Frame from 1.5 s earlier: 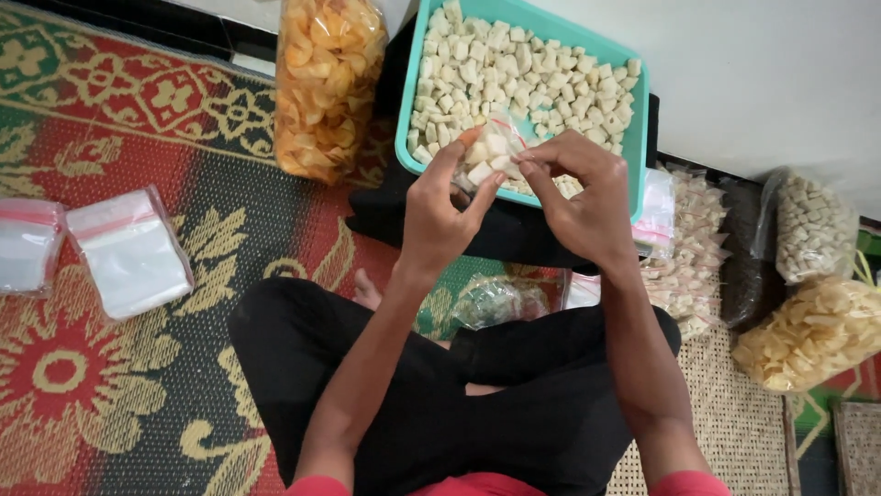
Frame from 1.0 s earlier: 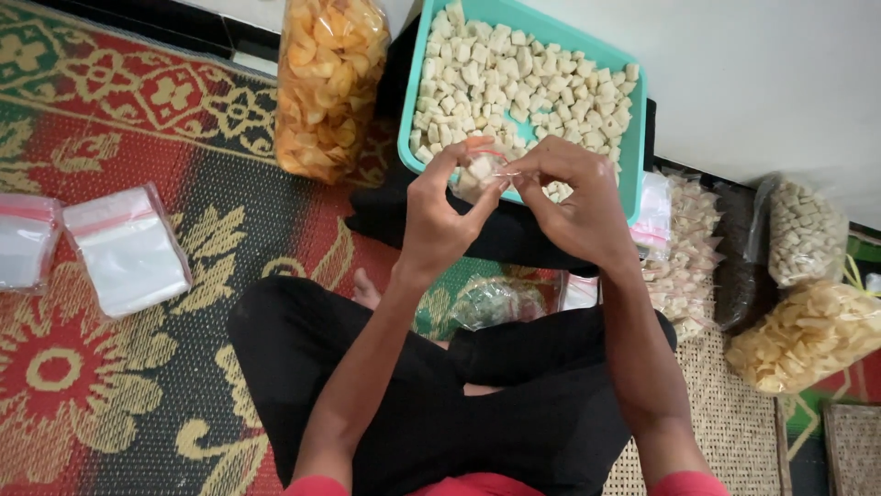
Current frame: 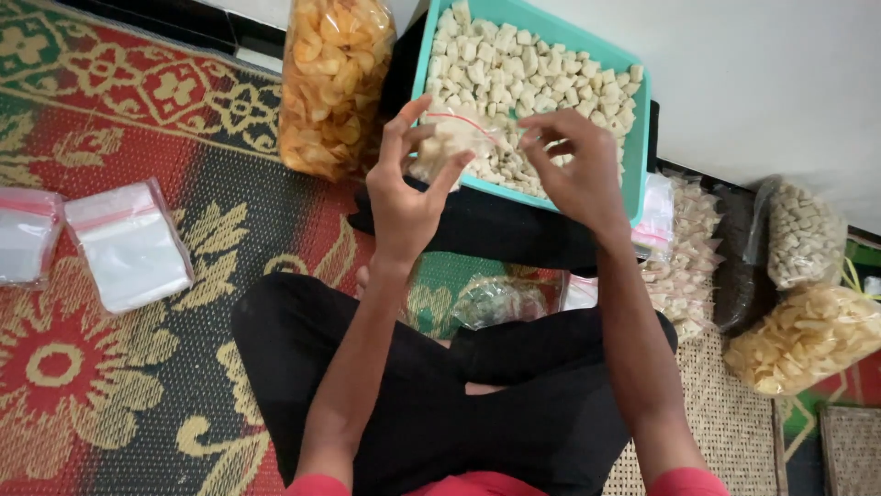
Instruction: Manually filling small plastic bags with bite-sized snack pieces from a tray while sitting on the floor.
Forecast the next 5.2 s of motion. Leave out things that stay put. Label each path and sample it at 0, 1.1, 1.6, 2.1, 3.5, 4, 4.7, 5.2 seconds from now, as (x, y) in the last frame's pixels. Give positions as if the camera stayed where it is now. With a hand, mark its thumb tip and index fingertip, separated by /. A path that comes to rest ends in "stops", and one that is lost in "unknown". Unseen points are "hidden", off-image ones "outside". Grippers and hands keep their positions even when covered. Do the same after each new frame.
small clear zip bag of snacks: (452, 145) (481, 167) (485, 167) (492, 175) (483, 188) (492, 163) stops
left hand: (467, 154)/(426, 102) (514, 183)/(484, 139) (515, 189)/(489, 131) (518, 193)/(491, 138) (503, 170)/(488, 167) (508, 172)/(488, 134) (503, 185)/(486, 127) (509, 194)/(487, 130)
right hand: (523, 136)/(520, 123) (537, 152)/(542, 142) (545, 155)/(552, 146) (543, 155)/(546, 149) (529, 187)/(510, 185) (534, 170)/(523, 157) (532, 161)/(532, 151) (533, 165)/(529, 148)

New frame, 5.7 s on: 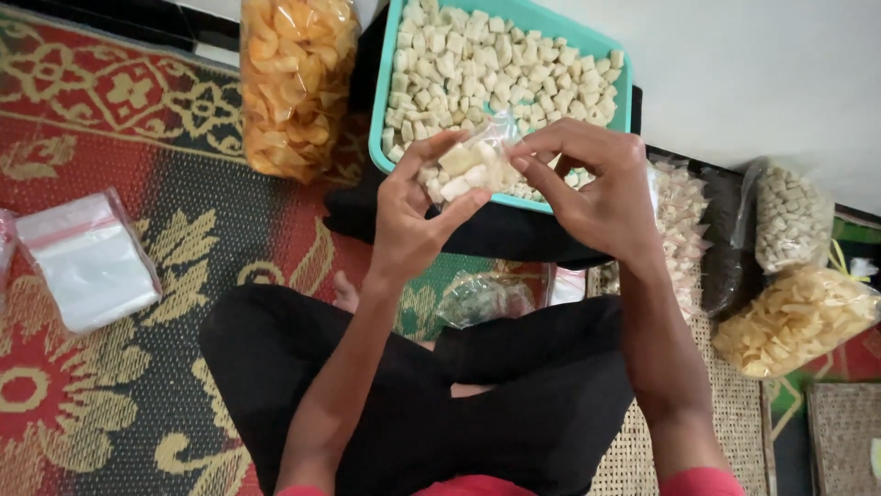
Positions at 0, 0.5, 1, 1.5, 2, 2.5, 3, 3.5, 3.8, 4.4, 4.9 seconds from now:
small clear zip bag of snacks: (471, 164) (465, 169) (473, 197) (498, 212) (599, 305) (683, 365) (767, 374) (810, 355) (785, 354) (705, 330) (686, 324)
left hand: (491, 199)/(462, 133) (483, 194)/(457, 144) (477, 177)/(468, 169) (501, 187)/(494, 187) (615, 282)/(609, 284) (699, 359)/(692, 360) (780, 378)/(778, 373) (800, 345)/(801, 338) (776, 345)/(773, 339) (744, 328)/(739, 315) (676, 299)/(682, 286)
right hand: (515, 158)/(512, 151) (511, 170)/(506, 165) (494, 176)/(495, 168) (518, 191)/(553, 138) (610, 281)/(613, 281) (697, 353)/(706, 351) (784, 362)/(799, 366) (841, 352)/(841, 351) (777, 360)/(809, 340) (695, 329)/(706, 340) (686, 327)/(712, 322)

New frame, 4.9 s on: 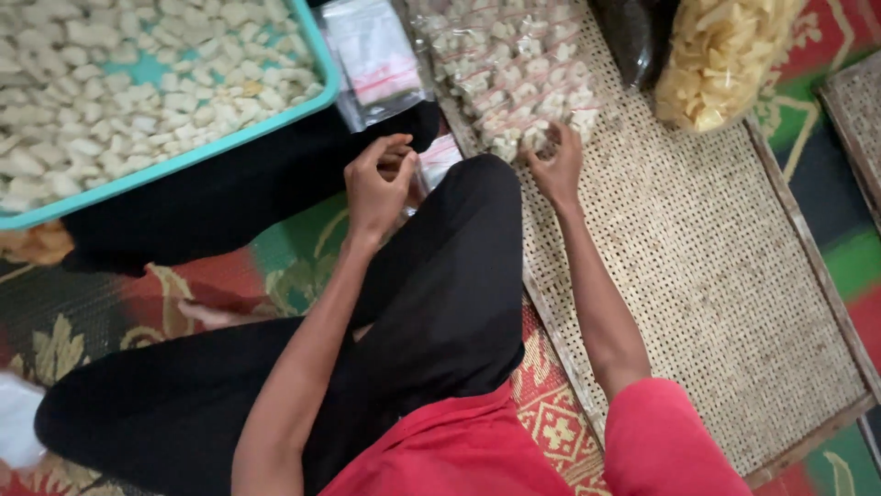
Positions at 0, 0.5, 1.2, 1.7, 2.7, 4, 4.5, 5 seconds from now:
small clear zip bag with red strip: hidden hidden hidden (404, 205) (374, 219) (358, 212) (351, 230) (318, 240)
left hand: (411, 157)/(409, 139) (355, 171)/(356, 154) (273, 191)/(261, 172) (403, 229)/(401, 215) (358, 212)/(368, 205) (324, 202)/(336, 189) (348, 220)/(320, 178) (349, 239)/(301, 181)
right hand: (523, 149)/(549, 123) (488, 82)/(493, 72) (370, 127)/(364, 122) (403, 207)/(397, 198) (385, 215)/(378, 191) (396, 214)/(394, 202) (360, 190)/(359, 187) (338, 235)/(325, 223)

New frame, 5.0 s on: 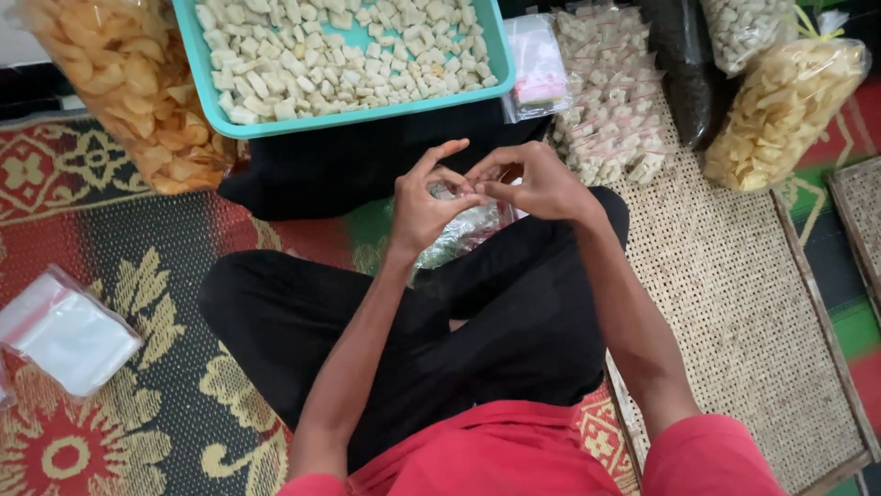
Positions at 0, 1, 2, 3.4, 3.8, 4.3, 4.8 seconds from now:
small clear zip bag with red strip: (461, 197) (417, 154) (333, 150) (172, 154) (175, 158) (179, 156) (197, 155)
pale snack piece: hidden hidden hidden hidden hidden (225, 9) (206, 123)
left hand: (489, 202)/(466, 139) (399, 177)/(385, 130) (366, 164)/(311, 102) (204, 166)/(139, 119) (205, 166)/(139, 113) (207, 164)/(142, 111) (226, 145)/(166, 127)
right hand: (480, 195)/(471, 182) (454, 143)/(440, 142) (344, 124)/(347, 126) outside (261, 12)/outside (244, 35)/outside (224, 142)/(204, 94)

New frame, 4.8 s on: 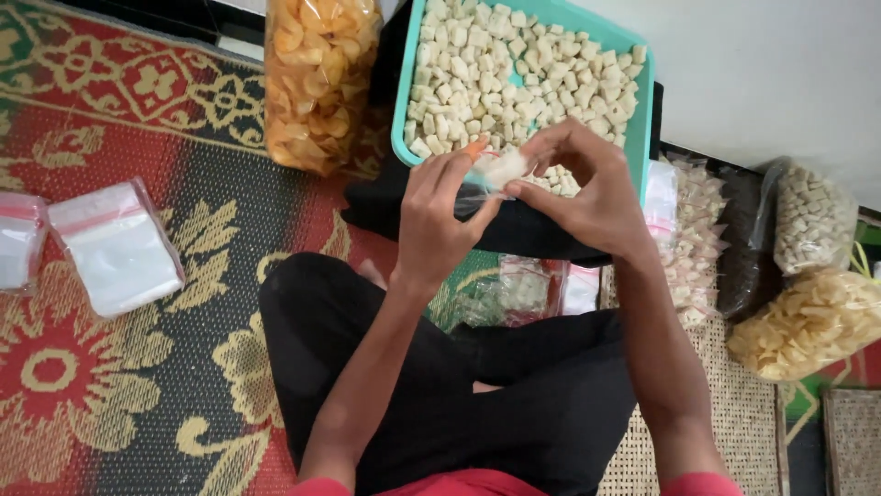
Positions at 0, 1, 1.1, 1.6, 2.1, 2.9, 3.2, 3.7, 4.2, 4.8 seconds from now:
small clear zip bag with red strip: (482, 187) (480, 182) (480, 181) (480, 185) (478, 183) (478, 183) (473, 180) (474, 188) (498, 162) (496, 171)
pale snack piece: (504, 168) (467, 199) (465, 198) (465, 200) (461, 197) (461, 199) hidden hidden hidden hidden
pale snack piece: hidden hidden hidden hidden (537, 78) (497, 166) (478, 170) hidden hidden hidden
left hand: (505, 190)/(480, 159) (506, 188)/(483, 156) (495, 195)/(484, 153) (493, 202)/(482, 152) (491, 197)/(478, 151) (508, 190)/(478, 160) (502, 186)/(470, 155) (504, 185)/(483, 159) (483, 173)/(457, 123) (495, 186)/(463, 118)
right hand: (507, 188)/(521, 149) (562, 127)/(529, 136) (562, 105)/(552, 103) (535, 83)/(538, 43) (542, 86)/(555, 67) (500, 180)/(522, 155) (496, 176)/(505, 169) (491, 193)/(484, 192) (529, 173)/(530, 145) (523, 180)/(519, 163)

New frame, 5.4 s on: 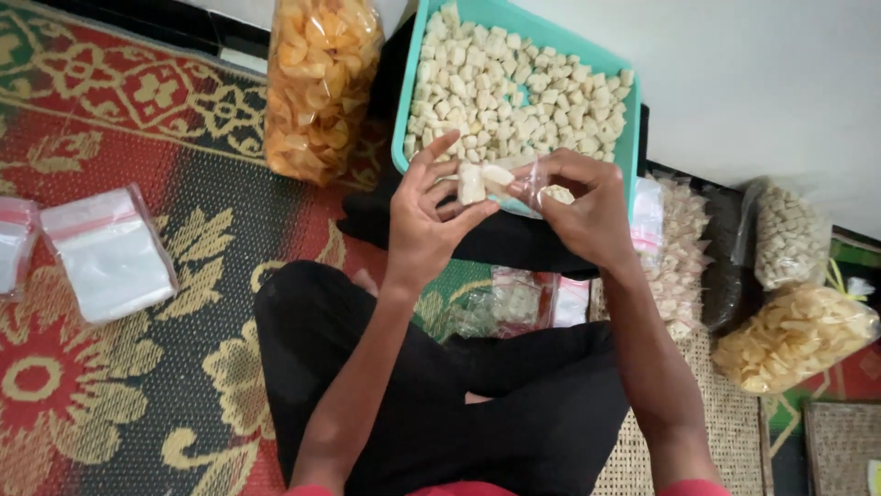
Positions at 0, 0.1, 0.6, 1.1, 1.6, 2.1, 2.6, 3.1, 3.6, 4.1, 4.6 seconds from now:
small clear zip bag with red strip: (497, 186) (503, 192) (500, 215) (484, 207) (476, 201) (475, 198) (476, 193) (478, 200) (479, 205) (488, 204) (496, 202)
pale snack piece: hidden hidden hidden hidden hidden (514, 90) (512, 164) hidden hidden hidden hidden
left hand: (499, 207)/(453, 134) (504, 218)/(463, 143) (530, 247)/(505, 170) (520, 224)/(492, 174) (498, 217)/(478, 168) (488, 219)/(477, 169) (496, 203)/(466, 171) (505, 201)/(474, 174) (495, 195)/(483, 176) (519, 207)/(492, 176) (497, 216)/(495, 166)
right hand: (512, 190)/(524, 183) (514, 189)/(522, 181) (520, 214)/(524, 215) (563, 158)/(559, 147) (500, 99)/(495, 59) (515, 105)/(515, 84) (519, 170)/(521, 151) (498, 194)/(509, 177) (491, 205)/(489, 197) (504, 204)/(503, 190) (527, 209)/(527, 193)

